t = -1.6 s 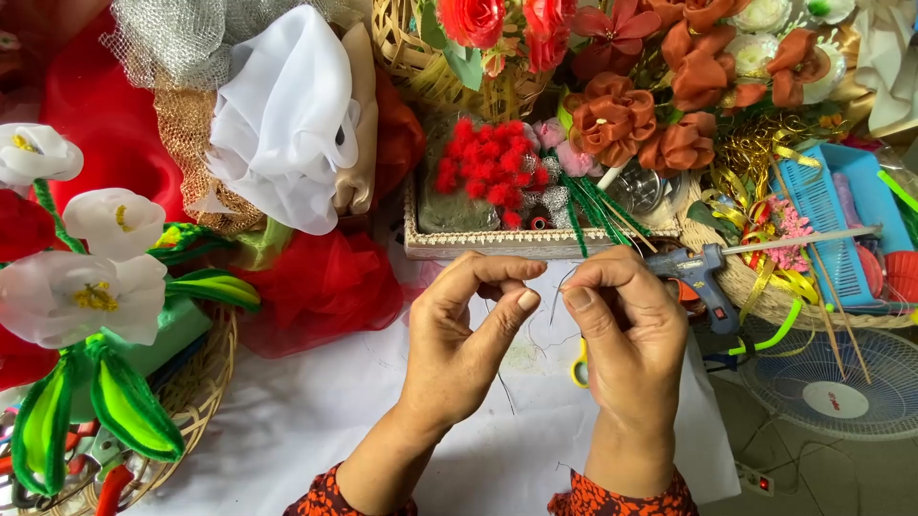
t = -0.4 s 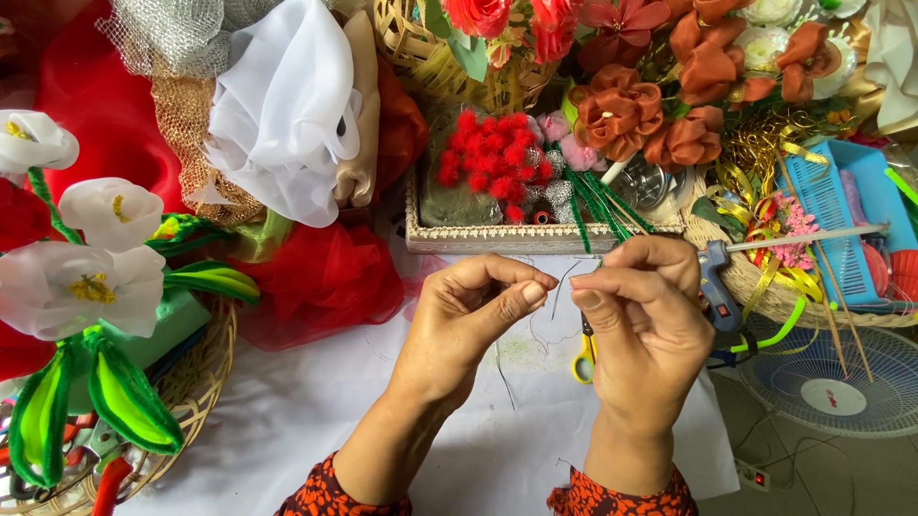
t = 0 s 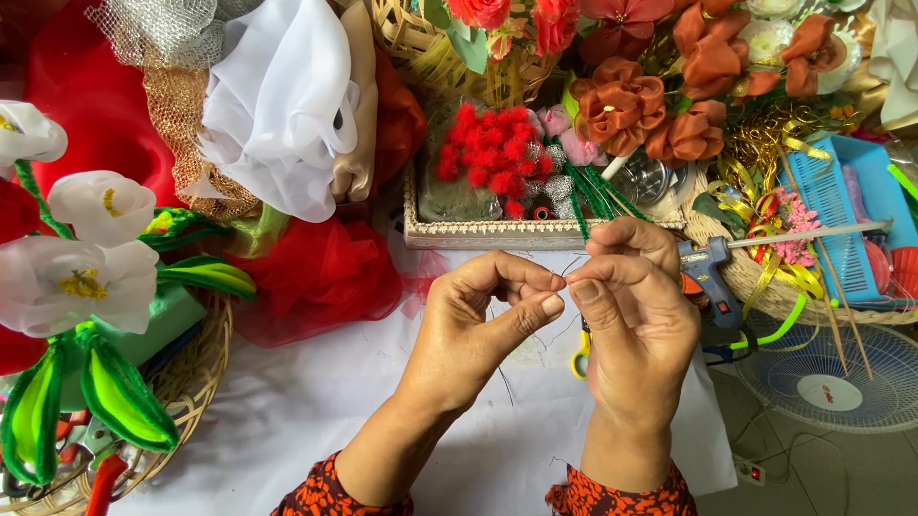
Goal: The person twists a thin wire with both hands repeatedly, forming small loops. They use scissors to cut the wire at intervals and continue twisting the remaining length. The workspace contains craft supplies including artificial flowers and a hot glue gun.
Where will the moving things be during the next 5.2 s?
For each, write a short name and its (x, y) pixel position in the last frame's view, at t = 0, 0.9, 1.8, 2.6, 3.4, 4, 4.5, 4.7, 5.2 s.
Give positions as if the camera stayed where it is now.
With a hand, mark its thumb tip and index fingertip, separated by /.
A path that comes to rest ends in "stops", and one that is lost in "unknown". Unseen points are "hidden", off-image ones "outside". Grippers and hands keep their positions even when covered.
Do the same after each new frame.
left hand: (561, 304)/(557, 288) (567, 306)/(552, 304) (566, 301)/(555, 303) (565, 300)/(553, 309) stops
right hand: (582, 281)/(580, 278) (577, 282)/(575, 280) (575, 282)/(571, 283) (576, 286)/(568, 286) (572, 287)/(566, 286) (572, 286)/(565, 289) (570, 284)/(564, 286) stops

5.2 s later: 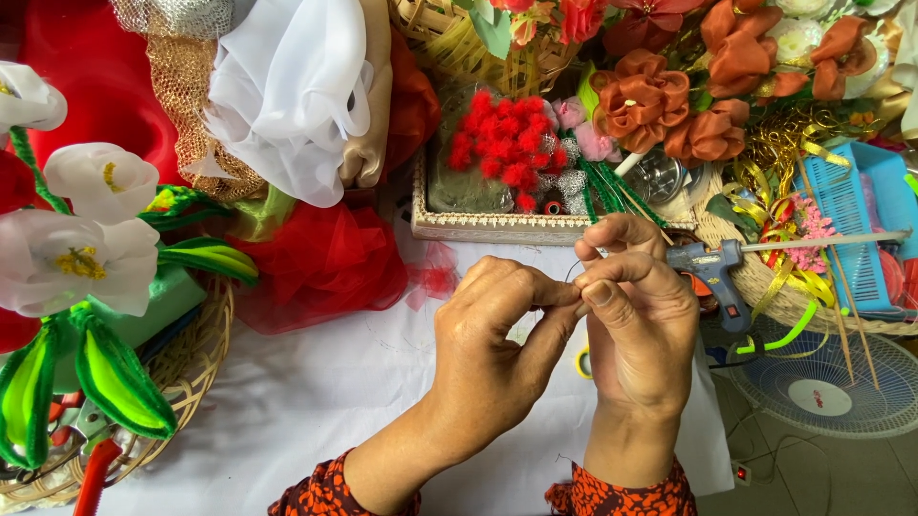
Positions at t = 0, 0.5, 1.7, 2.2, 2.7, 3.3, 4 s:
thin wire: (577, 287) (578, 287) (583, 289) (591, 292) stops

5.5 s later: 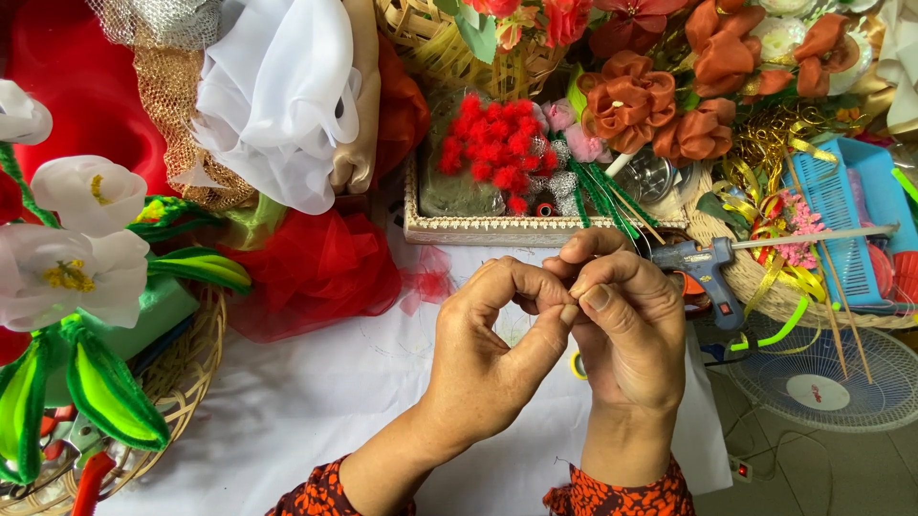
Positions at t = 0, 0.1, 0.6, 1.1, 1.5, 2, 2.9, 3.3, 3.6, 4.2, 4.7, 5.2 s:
thin wire: (575, 298) (575, 298) (575, 297) (575, 297) (574, 297) (573, 297) (575, 291) (566, 300) (565, 302) (575, 306) (600, 305) (592, 296)
left hand: (567, 306)/(558, 316) (567, 307)/(558, 317) (564, 309)/(559, 314) (564, 307)/(558, 313) (564, 307)/(558, 313) (564, 306)/(556, 312) (567, 298)/(573, 294) (553, 295)/(557, 306) (552, 302)/(554, 310) (544, 275)/(543, 272) (562, 288)/(558, 291) (580, 312)/(579, 281)
right hand: (589, 290)/(583, 292) (590, 290)/(581, 293) (589, 289)/(582, 292) (590, 290)/(581, 291) (588, 289)/(579, 291) (588, 291)/(580, 293) (583, 297)/(578, 295) stops

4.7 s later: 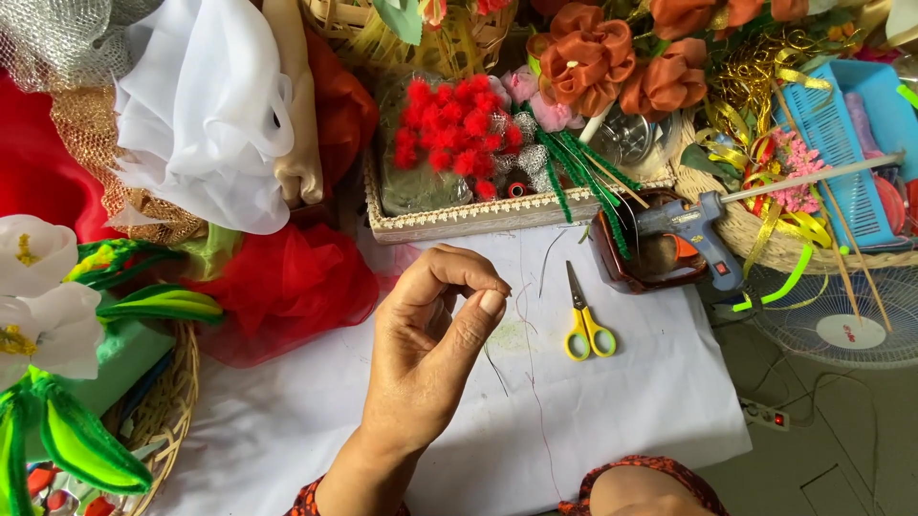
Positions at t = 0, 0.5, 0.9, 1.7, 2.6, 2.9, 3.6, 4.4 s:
thin wire: (522, 315) (528, 299) (505, 307) (499, 297) (518, 281) (516, 288) stops
left hand: (497, 293)/(496, 297) (514, 320)/(512, 284) (486, 305)/(490, 310) (479, 301)/(481, 307) (498, 295)/(504, 286) (506, 305)/(506, 286) (515, 303)/(507, 300) (520, 307)/(508, 301)
right hand: (701, 414)/(679, 409) (560, 303)/(559, 306) (522, 304)/(523, 311) (517, 297)/(518, 300) (536, 277)/(541, 274) (534, 272)/(527, 271) (539, 273)/(527, 271) (532, 284)/(525, 283)

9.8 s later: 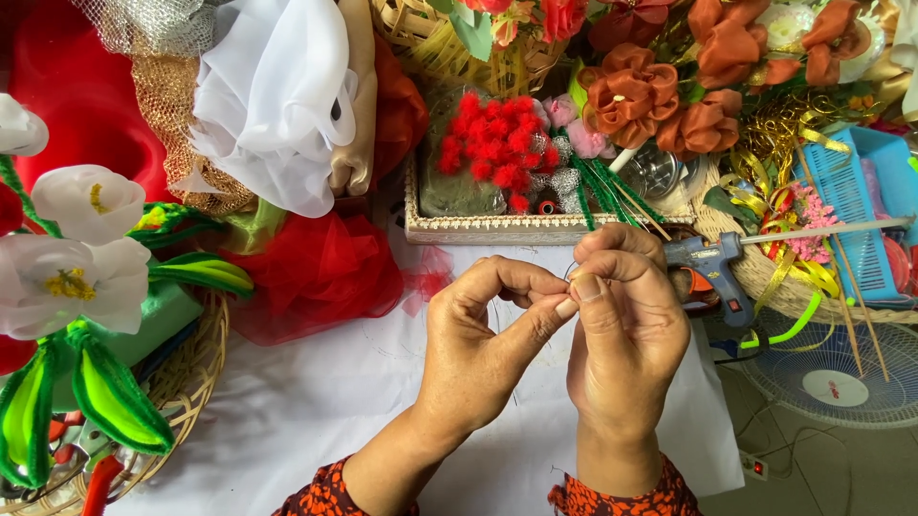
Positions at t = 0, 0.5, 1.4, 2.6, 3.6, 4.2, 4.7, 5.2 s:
thin wire: (569, 281) (568, 282) (565, 287) (570, 289) (556, 283) (549, 281) (556, 298) (540, 292)
left hand: (572, 299)/(560, 297) (573, 301)/(562, 297) (571, 301)/(561, 294) (571, 302)/(560, 297) (553, 292)/(549, 282) (523, 278)/(525, 284) (555, 296)/(543, 305) (542, 291)/(528, 307)
right hand: (588, 279)/(583, 274) (586, 279)/(582, 273) (584, 283)/(576, 279) (584, 289)/(581, 285) (568, 292)/(568, 287) (582, 286)/(571, 288) (567, 292)/(560, 297) (546, 305)/(559, 278)

